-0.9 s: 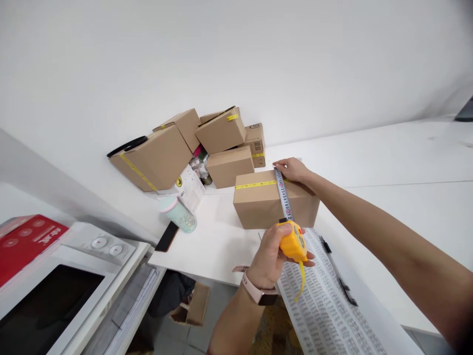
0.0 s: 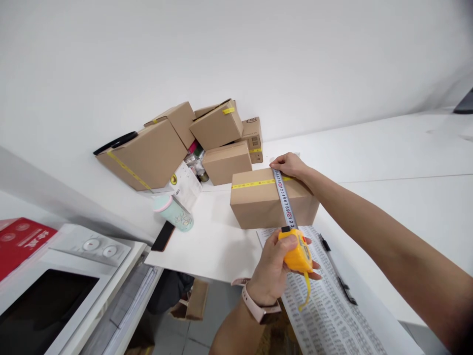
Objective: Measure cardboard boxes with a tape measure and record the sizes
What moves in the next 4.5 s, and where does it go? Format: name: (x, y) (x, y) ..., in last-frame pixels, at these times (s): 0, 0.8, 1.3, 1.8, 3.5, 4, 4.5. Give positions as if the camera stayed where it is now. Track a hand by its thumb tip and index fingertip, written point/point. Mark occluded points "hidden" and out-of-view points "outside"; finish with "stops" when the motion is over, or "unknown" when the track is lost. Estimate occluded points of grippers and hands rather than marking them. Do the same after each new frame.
yellow tape measure: (296, 251) (253, 257) (296, 324) (253, 263) (231, 242) stops
black and clear pen: (337, 270) (337, 270) (337, 270) (337, 270) (415, 260) (423, 261) (404, 256)
left hand: (297, 238)/(299, 237) (265, 273)/(255, 236) outside/(291, 267) (256, 274)/(253, 237) unknown
right hand: (270, 165)/(270, 167) (340, 194)/(330, 186) (365, 268)/(362, 286) (339, 259)/(348, 266) (369, 248)/(378, 251) (375, 249)/(384, 251) (355, 242)/(356, 245)

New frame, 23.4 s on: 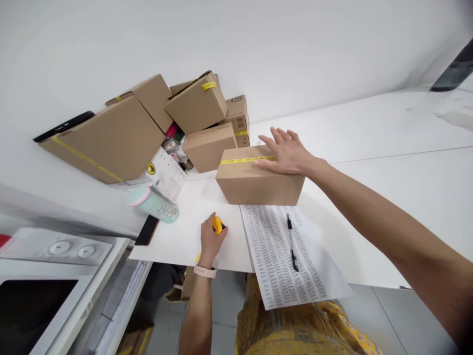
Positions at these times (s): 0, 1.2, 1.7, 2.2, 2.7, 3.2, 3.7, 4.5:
yellow tape measure: (217, 225) (210, 242) (210, 250) (221, 253) (271, 279) (212, 237) (180, 233) (174, 237)
cardboard box with yellow tape stripe: (261, 177) (269, 215) stops
left hand: (226, 227)/(216, 214) (199, 237)/(205, 228) (198, 242)/(205, 232) (218, 260)/(220, 210) (281, 303)/(271, 218) (220, 243)/(225, 219) (185, 230)/(193, 223) (182, 231)/(192, 228)
right hand: (256, 163)/(260, 138) (321, 238)/(328, 245) (343, 222)/(334, 216) unknown

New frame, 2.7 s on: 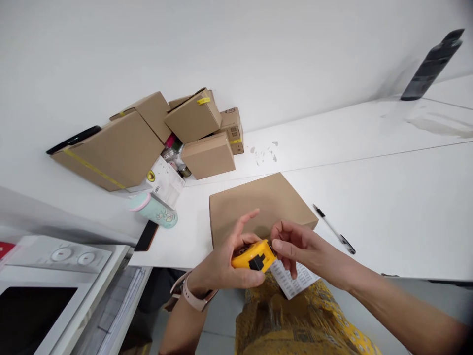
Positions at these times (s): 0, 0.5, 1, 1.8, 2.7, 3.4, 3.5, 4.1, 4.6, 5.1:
yellow tape measure: (255, 258) (207, 228) (179, 229) (175, 234) (175, 236) (275, 293) (282, 306) (305, 319) (304, 301) (305, 303)
left hand: (263, 278)/(258, 212) (215, 235)/(219, 215) (183, 228)/(190, 222) (181, 230)/(190, 228) (177, 238)/(186, 232) (295, 309)/(290, 265) (296, 303)/(296, 272) (299, 297)/(304, 274) (290, 275)/(299, 261) (289, 276)/(296, 259)
right hand: (271, 244)/(274, 246) (315, 168)/(322, 181) (293, 186)/(302, 197) (287, 190)/(294, 198) (287, 191)/(294, 200) (281, 167)/(278, 164) (269, 168)/(267, 158) (245, 179)/(245, 172) (250, 185)/(247, 184) (249, 183)/(249, 187)

